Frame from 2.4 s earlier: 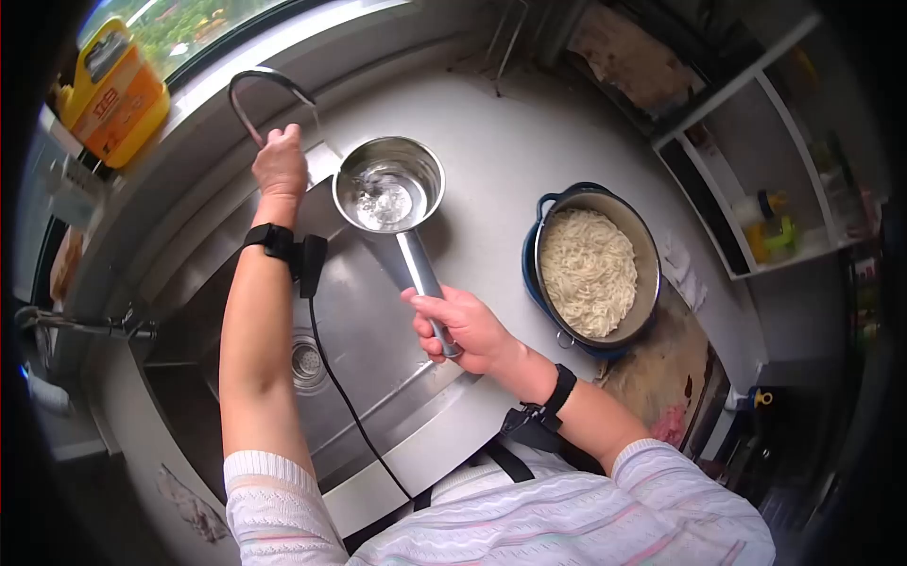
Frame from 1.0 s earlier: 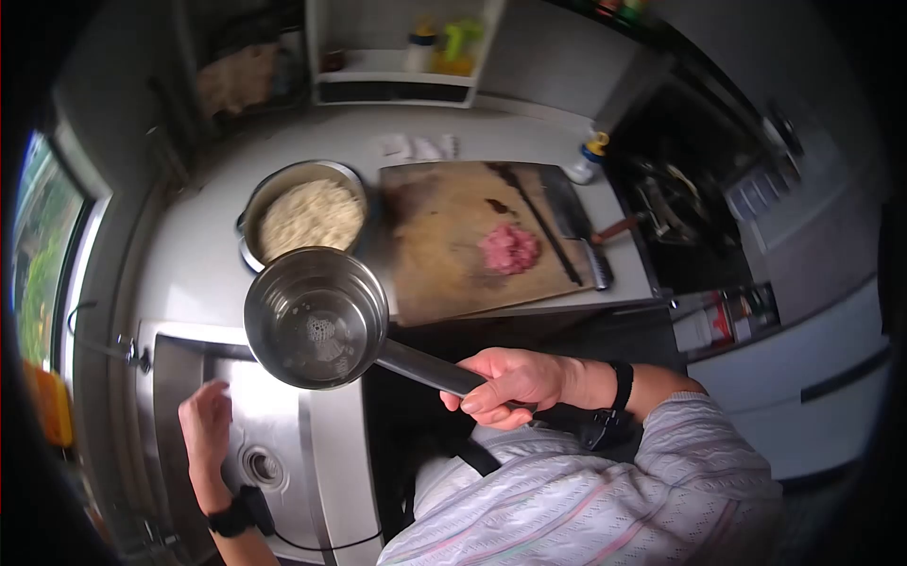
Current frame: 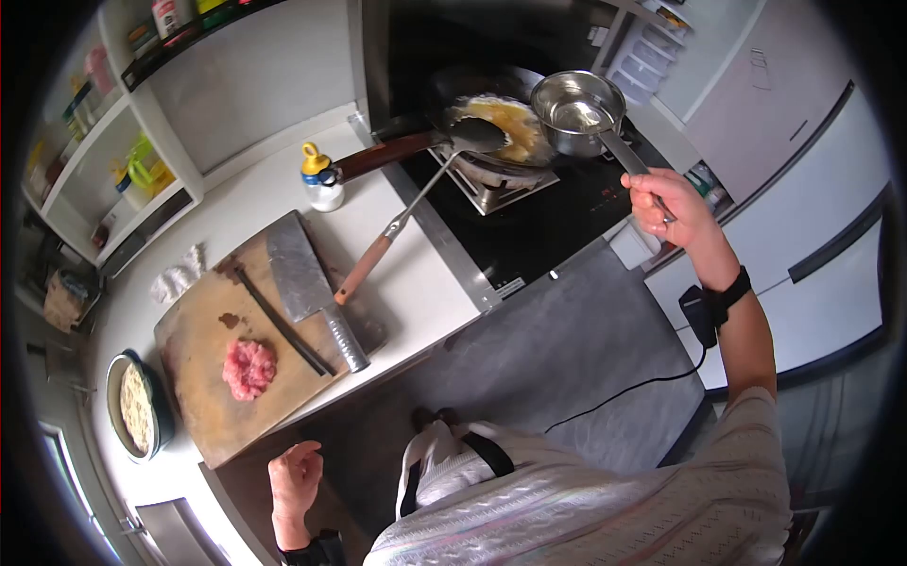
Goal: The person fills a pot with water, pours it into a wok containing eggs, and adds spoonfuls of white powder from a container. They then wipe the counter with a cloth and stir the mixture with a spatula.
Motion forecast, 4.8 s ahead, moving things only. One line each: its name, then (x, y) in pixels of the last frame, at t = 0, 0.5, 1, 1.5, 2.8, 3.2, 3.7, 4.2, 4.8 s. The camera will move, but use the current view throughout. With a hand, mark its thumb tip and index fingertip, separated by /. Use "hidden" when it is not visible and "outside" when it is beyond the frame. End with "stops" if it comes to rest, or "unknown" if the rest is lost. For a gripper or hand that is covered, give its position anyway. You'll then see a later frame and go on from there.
small steel saucepan: (580, 115) (608, 96) (628, 83) (606, 58) (525, 48) (584, 75) (598, 81) (603, 72) (608, 76)
left hand: (314, 461)/(316, 451) (371, 398)/(372, 386) (443, 383)/(443, 371) (445, 405)/(441, 394) (420, 422)/(417, 413) (431, 406)/(428, 395) (444, 404)/(441, 393) (446, 413)/(443, 403) (454, 412)/(450, 401)
right hand: (633, 177)/(629, 185) (661, 152)/(667, 161) (673, 134)/(672, 138) (634, 99)/(642, 104) (568, 92)/(581, 97) (642, 126)/(640, 128) (644, 136)/(643, 134) (647, 121)/(642, 124) (653, 140)/(652, 140)

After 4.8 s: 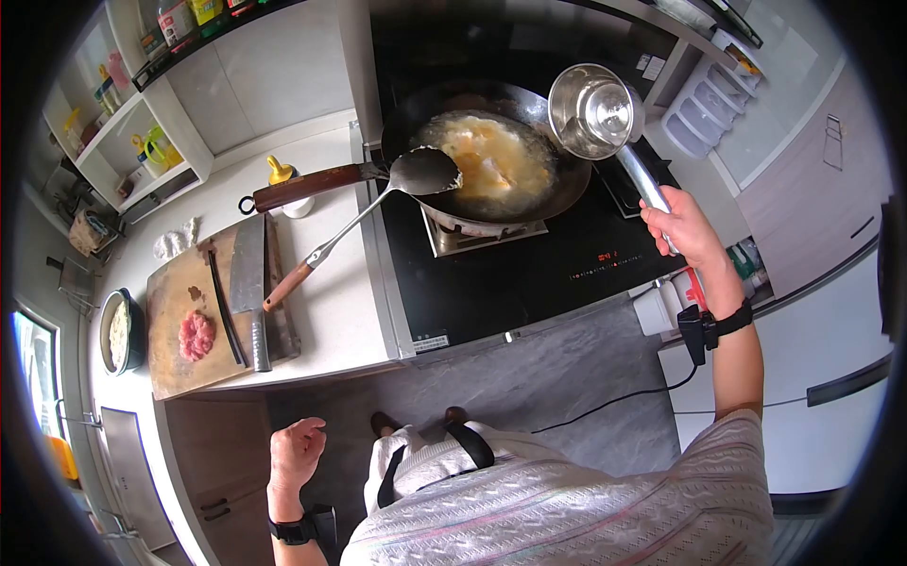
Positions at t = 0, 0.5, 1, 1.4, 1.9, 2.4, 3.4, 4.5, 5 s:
small steel saucepan: (597, 113) (593, 116) (595, 105) (589, 109) (537, 78) (157, 308) (124, 254) (130, 260) (130, 260)
metal spatula with wooden handle: (349, 228) (349, 228) (349, 228) (349, 228) (349, 228) (349, 228) (349, 228) (340, 249) (401, 230)
left hand: (321, 439)/(322, 428) (321, 440)/(322, 429) (322, 440)/(323, 430) (318, 442)/(318, 432) (309, 449)/(310, 438) (217, 393)/(237, 378) (134, 273)/(140, 276) (169, 289)/(163, 265) (225, 309)/(222, 284)
right hand: (645, 212)/(645, 212) (642, 215)/(644, 215) (639, 209)/(638, 208) (634, 213)/(638, 212) (590, 208)/(583, 203) (233, 381)/(235, 380) (221, 340)/(227, 336) (293, 300)/(291, 286) (367, 280)/(365, 254)

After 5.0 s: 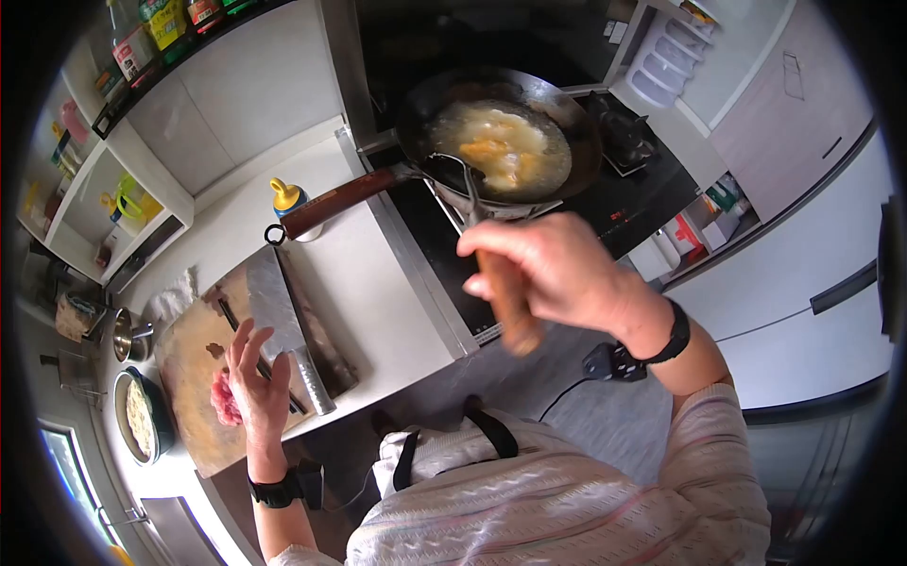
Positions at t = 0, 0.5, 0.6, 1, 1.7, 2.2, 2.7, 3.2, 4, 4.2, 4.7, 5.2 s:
metal spatula with wooden handle: (479, 226) (615, 117) (621, 118) (595, 131) (565, 125) (565, 114) (562, 123) (557, 138) (473, 131) (403, 88) (305, 182) (331, 210)
clear seasoning jar with blue rim: (298, 216) (298, 216) (298, 216) (298, 216) (298, 216) (298, 216) (298, 216) (298, 216) (263, 195) (229, 220) (175, 346) (202, 405)
yellow lid with attached white spoon: (286, 195) (286, 195) (286, 195) (286, 195) (286, 195) (286, 195) (286, 195) (286, 195) (255, 178) (214, 198) (168, 333) (205, 403)
left hand: (278, 360)/(266, 333) (328, 362)/(319, 337) (329, 355)/(320, 331) (316, 299)/(308, 278) (320, 279)/(314, 256) (315, 276)/(310, 255) (296, 264)/(284, 242) (296, 229)/(271, 209) (284, 198)/(257, 189) (245, 219)/(221, 204) (190, 350)/(163, 325) (215, 411)/(187, 387)
right hand: (484, 282)/(481, 256) (649, 134)/(648, 116) (650, 130)/(651, 116) (632, 127)/(629, 121) (606, 102)/(602, 113) (592, 95)/(592, 88) (588, 150)/(579, 136) (592, 151)/(584, 120) (421, 140)/(418, 116) (325, 109)/(344, 89) (255, 225)/(259, 203) (285, 250)/(285, 238)

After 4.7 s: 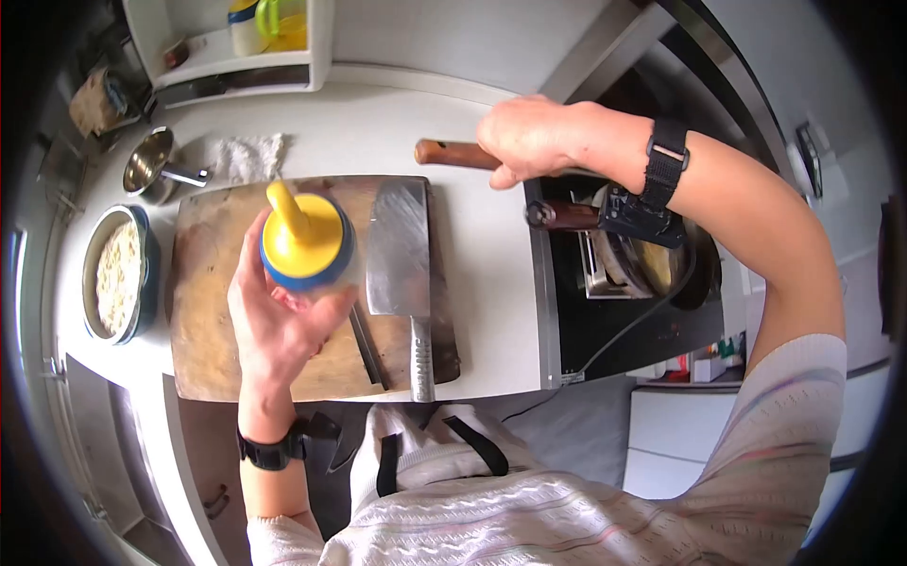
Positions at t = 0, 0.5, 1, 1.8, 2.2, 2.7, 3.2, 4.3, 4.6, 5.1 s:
metal spatula with wooden handle: (546, 167) (527, 200) (535, 202) stops
clear seasoning jar with blue rim: (312, 262) (284, 349) (305, 343) (606, 403) (635, 407) (672, 440) (690, 438) (660, 340) (681, 316) (681, 316)
yellow lid with attached white spoon: (299, 231) (281, 342) (313, 327) (650, 409) (698, 416) (719, 442) (740, 451) (703, 345) (723, 316) (724, 251)
left hand: (350, 285)/(291, 211) (309, 368)/(264, 310) (326, 356)/(284, 293) (596, 425)/(622, 383) (630, 430)/(649, 389) (652, 456)/(702, 425) (670, 448)/(725, 423) (651, 362)/(672, 317) (677, 342)/(688, 293) (680, 339)/(688, 294)
right hand: (500, 177)/(517, 159) (482, 213)/(484, 200) (453, 168)/(450, 164) (654, 407)/(654, 407) (701, 414)/(701, 409) (718, 443)/(725, 436) (732, 454)/(743, 450) (715, 340)/(708, 352) (734, 312)/(729, 322) (732, 250)/(731, 261)

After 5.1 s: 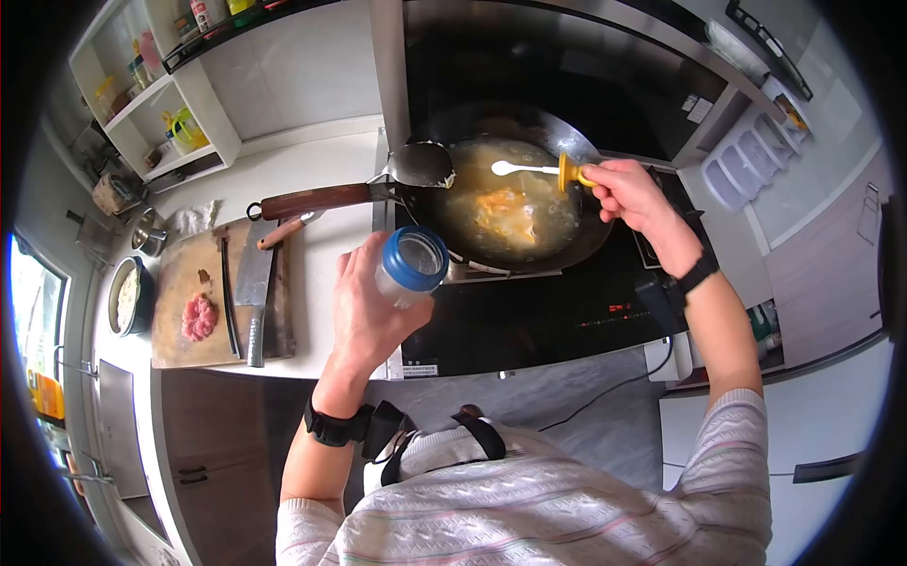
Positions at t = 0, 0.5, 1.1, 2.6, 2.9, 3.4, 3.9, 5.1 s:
clear seasoning jar with blue rim: (410, 267) (394, 292) (382, 298) (408, 280) (414, 277) (429, 266) (428, 260) (418, 270)
yellow lid with attached white spoon: (565, 173) (600, 150) (551, 201) (464, 285) (494, 269) (527, 250) (604, 196) (532, 224)
left hand: (420, 299)/(390, 235) (407, 323)/(379, 263) (395, 330)/(365, 267) (403, 307)/(397, 241) (419, 304)/(403, 243) (439, 299)/(412, 233) (436, 294)/(412, 232) (426, 301)/(404, 242)
right hand: (585, 168)/(593, 184) (615, 147)/(620, 162) (569, 195)/(577, 210) (490, 274)/(500, 293) (521, 257)/(530, 279) (554, 239)/(561, 259) (625, 193)/(628, 209) (556, 211)/(564, 223)

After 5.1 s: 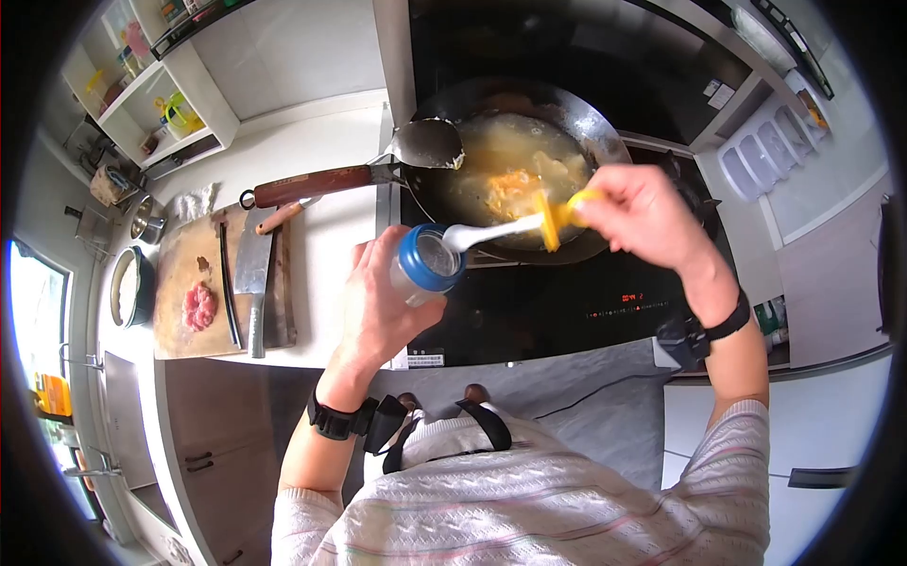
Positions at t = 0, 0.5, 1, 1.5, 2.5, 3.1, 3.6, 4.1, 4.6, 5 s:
metal spatula with wooden handle: (337, 187) (337, 187) (337, 187) (337, 187) (337, 187) (337, 187) (337, 187) (337, 187) (342, 177) (292, 129)
clear seasoning jar with blue rim: (424, 265) (447, 284) (443, 286) (444, 293) (353, 320) (181, 220) (221, 169) (227, 164) stops
yellow lid with attached white spoon: (551, 219) (516, 266) (561, 237) (627, 141) (351, 304) (183, 199) (219, 152) stops
left hand: (432, 298)/(408, 235) (447, 319)/(434, 250) (450, 322)/(428, 252) (448, 331)/(425, 261) (373, 355)/(358, 282) (201, 240)/(202, 202) (237, 177)/(224, 162) (228, 184)/(214, 164) (271, 215)/(274, 203) (221, 192)/(224, 173)
right hand: (579, 206)/(587, 219) (538, 249)/(552, 266) (588, 225)/(596, 245) (642, 139)/(647, 157) (385, 298)/(401, 287) (248, 272)/(246, 248) (324, 328)/(328, 316) (334, 335)/(338, 325) (329, 339)/(336, 333) (368, 348)/(371, 342)

